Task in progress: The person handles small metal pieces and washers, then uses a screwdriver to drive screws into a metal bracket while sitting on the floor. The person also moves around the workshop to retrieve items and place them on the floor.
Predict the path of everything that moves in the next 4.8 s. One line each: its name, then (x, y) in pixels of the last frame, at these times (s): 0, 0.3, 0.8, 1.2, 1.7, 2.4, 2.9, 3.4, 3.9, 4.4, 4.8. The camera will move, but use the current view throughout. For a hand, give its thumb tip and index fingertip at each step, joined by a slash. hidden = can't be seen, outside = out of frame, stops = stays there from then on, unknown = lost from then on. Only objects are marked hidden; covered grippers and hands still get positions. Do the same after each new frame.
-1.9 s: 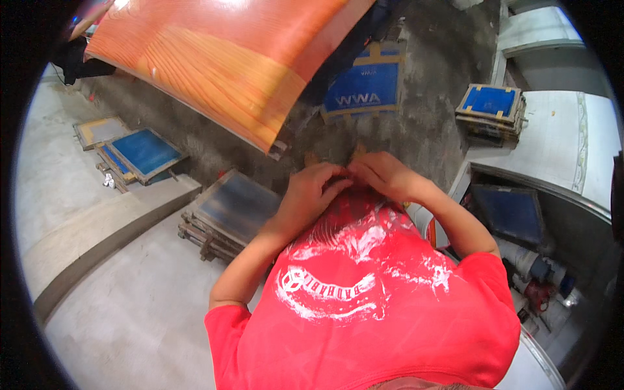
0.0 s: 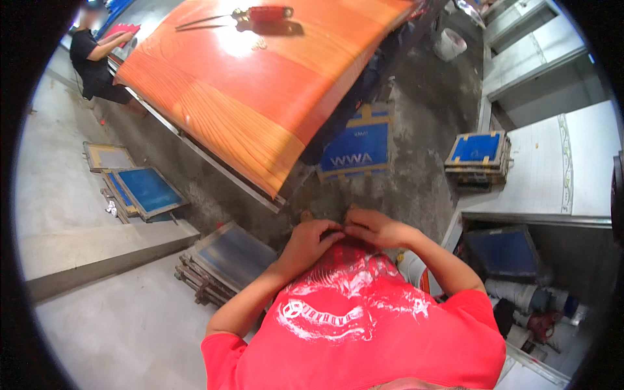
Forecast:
small brass screw: hidden (344, 225) hidden hidden hidden hidden hidden hidden (411, 234) (407, 242) (406, 242)
left hand: (342, 236)/(341, 229) (341, 234)/(340, 226) (346, 229)/(346, 220) (357, 219)/(354, 214) (390, 211)/(382, 204) (403, 229)/(396, 231) (399, 239)/(396, 241) (412, 237)/(407, 242) (414, 241)/(411, 245) (400, 247)/(410, 254) (398, 246)/(406, 256)
right hand: (352, 229)/(347, 226) (350, 225)/(348, 223) (353, 219)/(354, 220) (362, 205)/(368, 209) (392, 199)/(390, 199) (391, 218)/(392, 219) (396, 228)/(395, 227) (404, 224)/(407, 230) (411, 231)/(412, 229) (412, 240)/(409, 237) (410, 240)/(407, 236)

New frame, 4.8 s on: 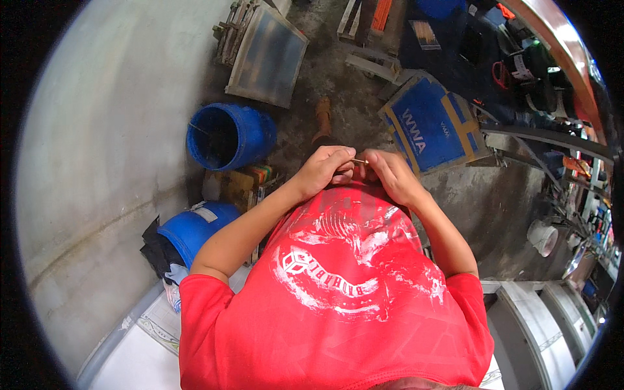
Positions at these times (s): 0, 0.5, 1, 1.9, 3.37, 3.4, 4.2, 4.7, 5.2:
small brass screw: (360, 161) (358, 159) (361, 155) (309, 124) (211, 124) (208, 125) (146, 119) hidden hidden
left hand: (351, 150)/(342, 167) (349, 149)/(340, 166) (353, 145)/(340, 162) (300, 117)/(293, 135) (200, 121)/(211, 136) (199, 121)/(211, 135) (214, 135)/(218, 151) (237, 121)/(248, 118) outside
right hand: (364, 164)/(366, 163) (363, 162)/(365, 159) (364, 161)/(364, 151) (313, 123)/(321, 125) (209, 114)/(222, 121) (203, 115)/(216, 120) (160, 124)/(152, 96) unknown

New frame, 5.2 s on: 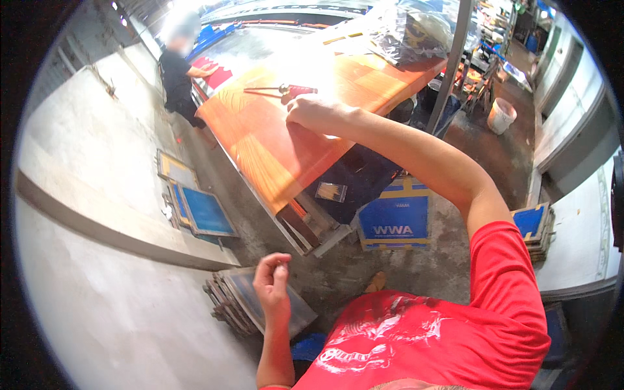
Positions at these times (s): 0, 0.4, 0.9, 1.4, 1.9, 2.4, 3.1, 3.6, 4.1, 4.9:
red-handled screwdriver: (293, 91) (293, 91) (308, 86) (404, 179) (471, 268) (463, 295) (509, 280) (488, 268) (491, 267) (466, 224)
aluminum squeegee with orange blade: hidden hidden hidden (453, 359) (453, 359) (453, 359) (453, 359) hidden hidden (443, 367)
left hand: (284, 265)/(288, 257) (262, 111)/(261, 96) (296, 93)/(304, 79) (375, 58)/(377, 54) (459, 264)/(458, 257) (452, 291)/(438, 295) (500, 286)/(498, 279) (480, 268)/(472, 277) (482, 265)/(474, 275) (465, 216)/(455, 222)
right hand: (306, 119)/(302, 118) (293, 119)/(291, 117) (395, 162)/(396, 164) (408, 322)/(403, 321) (427, 344)/(431, 341) (441, 337)/(438, 334) (493, 270)/(492, 268) (490, 285)/(486, 286) (487, 286)/(485, 286) (437, 360)/(439, 359)

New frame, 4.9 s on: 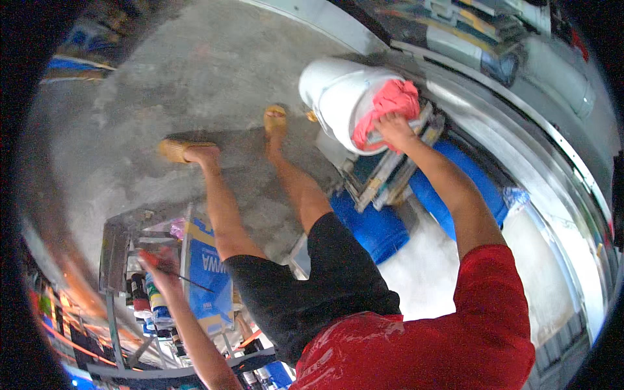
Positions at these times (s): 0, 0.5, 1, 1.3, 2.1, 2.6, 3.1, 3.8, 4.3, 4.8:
red-handled screwdriver: (156, 262) (112, 290) (81, 311) (74, 285) hidden hidden hidden hidden hidden hidden
aluminum squeegee with orange blade: (400, 130) (398, 201) (96, 124) hidden hidden hidden hidden hidden hidden hidden
left hand: (140, 256)/(156, 248) (243, 295)/(261, 287) (80, 314)/(92, 309) (66, 284)/(79, 280) unknown
right hand: (382, 133)/(379, 125) (392, 195)/(399, 179) (108, 131)/(127, 94) unknown

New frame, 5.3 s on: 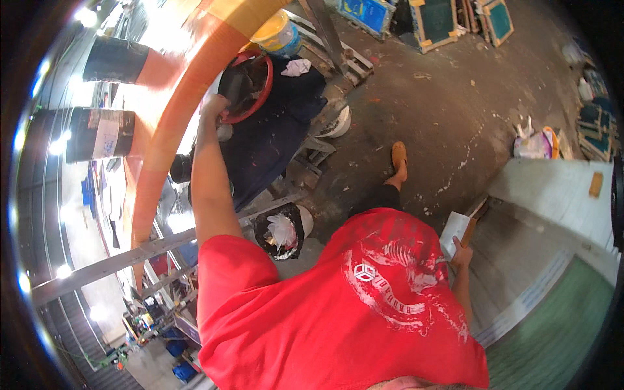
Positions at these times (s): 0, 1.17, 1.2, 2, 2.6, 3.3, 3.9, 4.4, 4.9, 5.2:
red-handled screwdriver: hidden hidden hidden (237, 145) (275, 156) hidden hidden (507, 29) (505, 6) outside
aluminum squeegee with orange blade: (457, 235) (486, 163) (486, 164) (488, 167) (505, 148) (528, 108) (556, 119) (572, 84) (563, 46) (560, 32)
small paint-stained wooden block: hidden hidden hidden hidden (265, 105) (427, 157) (519, 21) (516, 36) (515, 11) outside
left hand: (232, 102)/(230, 104) (221, 86)/(217, 87) (222, 86)/(218, 88) (219, 107)/(215, 107) (260, 123)/(252, 123) (416, 155)/(414, 157) (510, 13)/(509, 14) (511, 30)/(509, 31) (516, 10)/(513, 10) outside
right hand: (452, 239)/(455, 247) (480, 179)/(488, 192) (480, 179)/(489, 192) (487, 178)/(494, 190) (506, 157)/(513, 168) (530, 110)/(533, 118) (556, 116)/(555, 126) (572, 82)/(573, 92) (565, 46)/(565, 52) (559, 30)/(560, 36)

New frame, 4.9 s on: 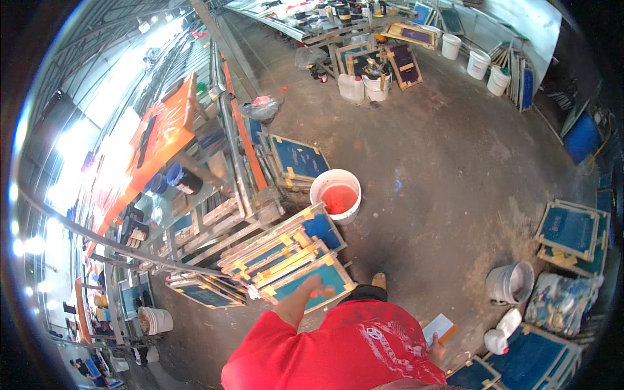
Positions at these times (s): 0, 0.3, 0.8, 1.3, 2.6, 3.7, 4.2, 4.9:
red-handled screwdriver: (307, 285) (340, 250) (387, 194) hidden hidden (399, 126) (424, 133) (447, 113)
aluminum squeegee with orange blade: (439, 331) (470, 289) (481, 166) (430, 133) (413, 129) (413, 128) (413, 128) (410, 134)
small paint-stained wooden block: (326, 292) (390, 208) (398, 197) (387, 164) (392, 138) (396, 129) stops
left hand: (328, 289)/(322, 289) (381, 204)/(378, 203) (391, 192)/(389, 194) (382, 158)/(380, 161) (398, 139)/(395, 135) (401, 127)/(397, 126) (419, 133)/(418, 129) (407, 137)/(406, 134)
right hand: (439, 334)/(437, 338) (469, 286)/(466, 295) (480, 167)/(486, 172) (431, 131)/(435, 139) (415, 129)/(417, 129) (421, 128)/(419, 128) (422, 133)/(421, 132) (447, 110)/(446, 113)

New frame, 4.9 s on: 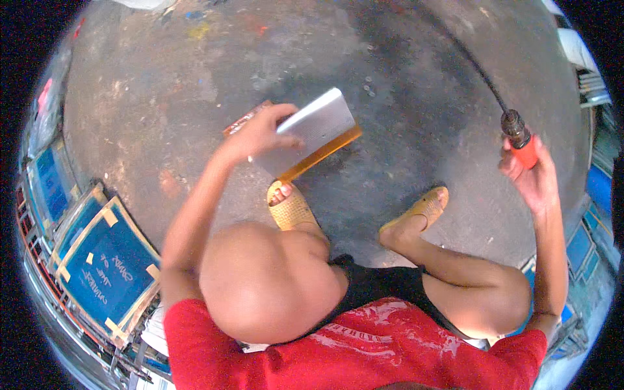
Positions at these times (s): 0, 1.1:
red-handled screwdriver: (516, 133) (360, 149)
aluminum squeegee with orange blade: (310, 136) (244, 101)
left hand: (295, 147)/(298, 116) (243, 114)/(231, 107)
right hand: (529, 135)/(511, 119) (372, 165)/(362, 136)

